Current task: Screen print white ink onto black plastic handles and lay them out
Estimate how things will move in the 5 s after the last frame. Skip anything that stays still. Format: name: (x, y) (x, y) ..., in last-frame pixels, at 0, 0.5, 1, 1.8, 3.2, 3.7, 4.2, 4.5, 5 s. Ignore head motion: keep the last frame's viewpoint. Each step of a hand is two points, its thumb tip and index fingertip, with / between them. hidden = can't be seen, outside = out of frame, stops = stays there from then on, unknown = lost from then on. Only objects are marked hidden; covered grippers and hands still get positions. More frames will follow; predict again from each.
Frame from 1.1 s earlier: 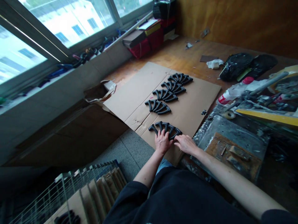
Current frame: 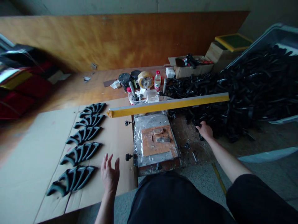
yellow-edged screen printing frame: (165, 104) (165, 104) (165, 136) (162, 135) (170, 104) (170, 104) (165, 137) (163, 135) (162, 135)
ink-covered squeegee: (152, 96) (152, 96) (152, 96) (157, 138) (151, 94) (151, 94) (151, 94) (156, 124) (156, 140)
black plastic handle: (200, 132) (158, 139) hidden hidden hidden (118, 161) stops
black plastic handle: hidden hidden hidden hidden (191, 122) (158, 138) hidden hidden hidden
left hand: (118, 160)/(113, 155) (119, 122)/(122, 118) (139, 141)/(140, 137) (143, 146)/(141, 141) unknown
right hand: (198, 126)/(201, 124) (162, 139)/(157, 138) (179, 118)/(176, 116) (162, 140)/(159, 142) (192, 128)/(191, 124) (164, 137)/(157, 136) (177, 117)/(175, 114) (156, 128)/(155, 126) (162, 140)/(157, 142)

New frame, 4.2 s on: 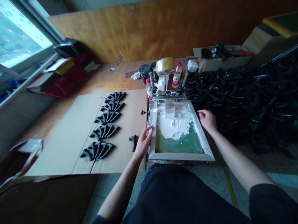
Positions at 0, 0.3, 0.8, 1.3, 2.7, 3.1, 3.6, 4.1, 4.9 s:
yellow-edged screen printing frame: (178, 129) (176, 129) (175, 129) (181, 124) (190, 94) (187, 109) (176, 129) (175, 129) (194, 95)
ink-covered squeegee: (170, 110) (169, 117) (168, 133) (169, 103) (169, 103) (169, 103) (169, 112) (170, 129) (169, 87)
black plastic handle: hidden hidden hidden hidden (186, 125) (169, 129) hidden hidden (170, 129)
left hand: (152, 131)/(153, 128) (157, 136)/(154, 130) (156, 136)/(154, 131) (147, 121)/(152, 121) unknown
right hand: (194, 112)/(192, 110) (169, 121)/(169, 119) (174, 134)/(169, 134) (188, 96)/(186, 93) (190, 126)/(191, 124) (176, 129)/(174, 128) (170, 117)/(169, 110) (174, 131)/(170, 132) (183, 120)/(185, 120)

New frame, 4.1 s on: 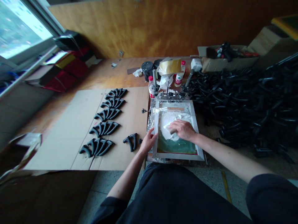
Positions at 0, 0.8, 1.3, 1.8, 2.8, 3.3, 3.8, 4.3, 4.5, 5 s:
yellow-edged screen printing frame: (176, 129) (201, 96) (197, 96) (197, 96) (176, 128) (176, 129) (178, 129) (187, 97) stops
ink-covered squeegee: (171, 129) (173, 86) (173, 86) (173, 86) (171, 113) (172, 131) (177, 87) stops
black plastic handle: hidden (172, 129) (131, 141) (126, 143) (126, 146) stops
black plastic handle: hidden hidden hidden (196, 129) hidden hidden hidden (171, 129) (160, 137) (120, 152)
left hand: (157, 134)/(155, 129) (143, 98)/(154, 99) (147, 137)/(150, 141) (132, 141)/(131, 151) (156, 134)/(154, 129) (156, 134)/(155, 130) (154, 129)/(154, 125) (152, 110)/(158, 110) (165, 133)/(169, 137) (126, 150)/(128, 157)
right hand: (176, 132)/(171, 132) (185, 120)/(187, 120) (189, 137)/(185, 137) (195, 132)/(194, 130) (172, 115)/(172, 109) (176, 131)/(172, 133) (178, 107)/(176, 98) (176, 128)/(178, 129) (168, 134)/(168, 135) (214, 124)/(210, 120)

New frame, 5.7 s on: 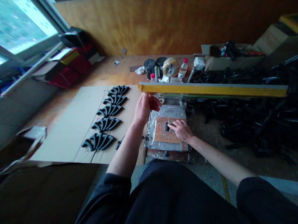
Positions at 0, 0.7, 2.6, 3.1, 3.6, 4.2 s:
yellow-edged screen printing frame: (203, 90) (176, 126) (164, 89) stops
ink-covered squeegee: (176, 80) (169, 119) hidden hidden hidden (175, 90)
black plastic handle: (137, 135) (137, 135) (133, 134) (135, 132) (134, 131) (134, 99)
black plastic handle: (132, 137) (132, 137) (130, 137) (131, 135) (130, 134) (132, 100)
black plastic handle: (126, 142) (126, 142) (125, 140) (126, 139) (124, 137) (125, 99)
black plastic handle: (119, 144) (119, 144) (114, 145) (115, 144) (113, 142) (116, 98)
black plastic handle: (169, 127) hidden (106, 150) (106, 149) (106, 148) (110, 99)
left hand: (144, 87)/(157, 91) (156, 132)/(155, 127) (123, 146)/(129, 148) unknown
right hand: (174, 128)/(168, 125) (172, 122)/(171, 121) (133, 146)/(135, 142) (131, 142)/(135, 138) (132, 137)/(136, 138) (134, 135)/(139, 134)

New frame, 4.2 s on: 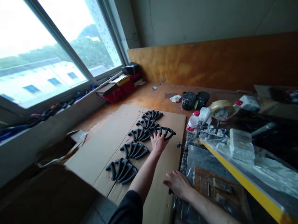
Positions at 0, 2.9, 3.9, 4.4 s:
yellow-edged screen printing frame: (251, 165) (251, 165) outside (236, 202)
ink-covered squeegee: (242, 146) (242, 146) (242, 146) (243, 189)
black plastic handle: (171, 133) (183, 122) stops
black plastic handle: (166, 131) (180, 124) stops
black plastic handle: (161, 131) (177, 124) stops
black plastic handle: (156, 131) (174, 125) stops
black plastic handle: (151, 132) (171, 125) stops
right hand: (163, 181)/(167, 179) outside (238, 223)/(229, 212) (226, 183)/(224, 179)

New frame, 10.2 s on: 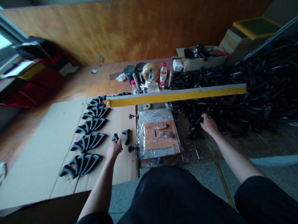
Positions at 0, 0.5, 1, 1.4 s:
yellow-edged screen printing frame: (172, 96) (172, 96) (164, 132) (164, 131)
ink-covered squeegee: (153, 88) (153, 88) (153, 88) (157, 124)
black plastic handle: (200, 121) (163, 131) hidden hidden
right hand: (202, 122)/(201, 118) (166, 131)/(161, 130) (180, 112)/(179, 108) (158, 126)/(157, 126)

